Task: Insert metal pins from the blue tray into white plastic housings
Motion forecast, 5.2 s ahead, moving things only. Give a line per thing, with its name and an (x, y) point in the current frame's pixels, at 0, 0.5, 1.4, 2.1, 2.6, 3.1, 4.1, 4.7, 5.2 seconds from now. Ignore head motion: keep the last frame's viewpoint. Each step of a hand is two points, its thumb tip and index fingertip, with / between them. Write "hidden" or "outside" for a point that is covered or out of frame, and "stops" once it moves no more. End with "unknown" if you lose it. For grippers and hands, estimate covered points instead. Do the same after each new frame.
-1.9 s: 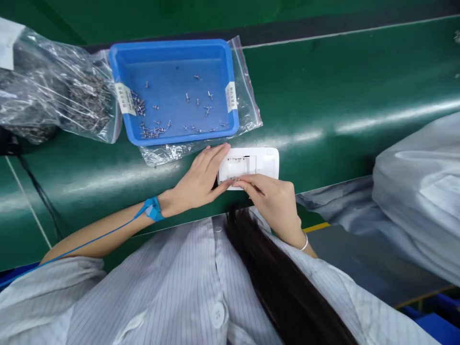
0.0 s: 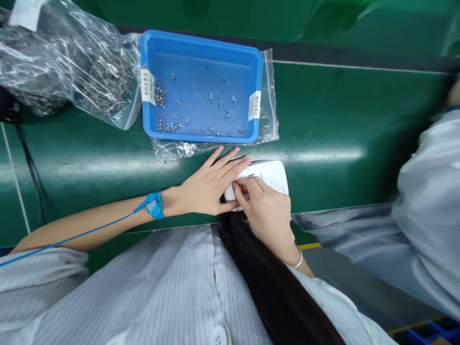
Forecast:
white plastic housing: (257, 183) (250, 189) (239, 188) (281, 207) hidden hidden hidden hidden hidden
yellow-handled hand tool: hidden (262, 187) (246, 180) (291, 172) (303, 138) stops
left hand: (242, 203)/(252, 163) (238, 183)/(250, 164) (237, 186)/(249, 164) (260, 211)/(272, 164) unknown
right hand: (237, 184)/(240, 187) (304, 186)/(252, 178) (286, 146)/(244, 180) (276, 186)/(268, 198) (230, 113)/(229, 115) (232, 116)/(226, 115) (239, 148)/(220, 136) (234, 141)/(227, 136) (222, 139)/(225, 130)

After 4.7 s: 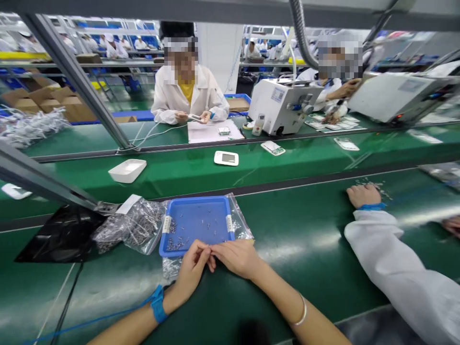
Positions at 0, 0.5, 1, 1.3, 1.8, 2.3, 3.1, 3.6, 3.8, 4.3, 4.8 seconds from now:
left hand: (209, 246)/(209, 255) (210, 253)/(209, 247) (208, 250)/(205, 248) (208, 251)/(206, 250) (211, 248)/(211, 247) (215, 253)/(213, 233) (210, 262)/(220, 264) (155, 209)/(164, 203) (164, 208)/(166, 197) (157, 214)/(156, 197) (158, 214)/(153, 204)
right hand: (215, 253)/(211, 249) (210, 250)/(213, 242) (210, 254)/(211, 244) (211, 250)/(213, 245) (215, 246)/(216, 243) (218, 239)/(219, 236) (226, 230)/(228, 227) stops

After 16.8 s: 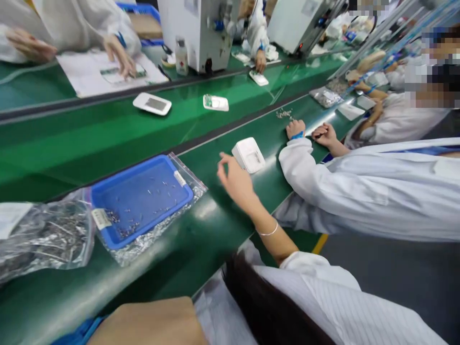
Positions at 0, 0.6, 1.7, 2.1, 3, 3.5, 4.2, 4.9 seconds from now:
white plastic housing: (249, 154) (216, 226) (208, 224) (208, 224) (211, 223) (209, 223) (206, 231) (207, 233)
yellow-handled hand tool: hidden hidden (240, 237) (240, 237) hidden hidden (199, 221) (191, 225)
right hand: (220, 166)/(220, 161) (201, 254)/(201, 245) (196, 232)/(202, 233) (198, 231)/(201, 233) (198, 230)/(204, 228) (199, 231)/(201, 229) (202, 192)/(205, 164) (193, 210)/(190, 235)

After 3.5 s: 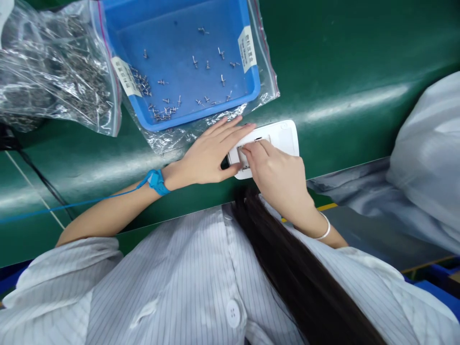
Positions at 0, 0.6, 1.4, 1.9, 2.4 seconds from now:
white plastic housing: (264, 148) (252, 157) (250, 158) (262, 156) outside
yellow-handled hand tool: hidden (257, 140) (249, 140) (310, 130) (312, 33)
left hand: (244, 165)/(258, 127) (246, 148)/(253, 122) (248, 153)/(255, 120) (255, 177)/(267, 122) unknown
right hand: (250, 152)/(248, 151) (357, 58)/outside (270, 113)/(238, 152) (257, 156)/(261, 168) unknown

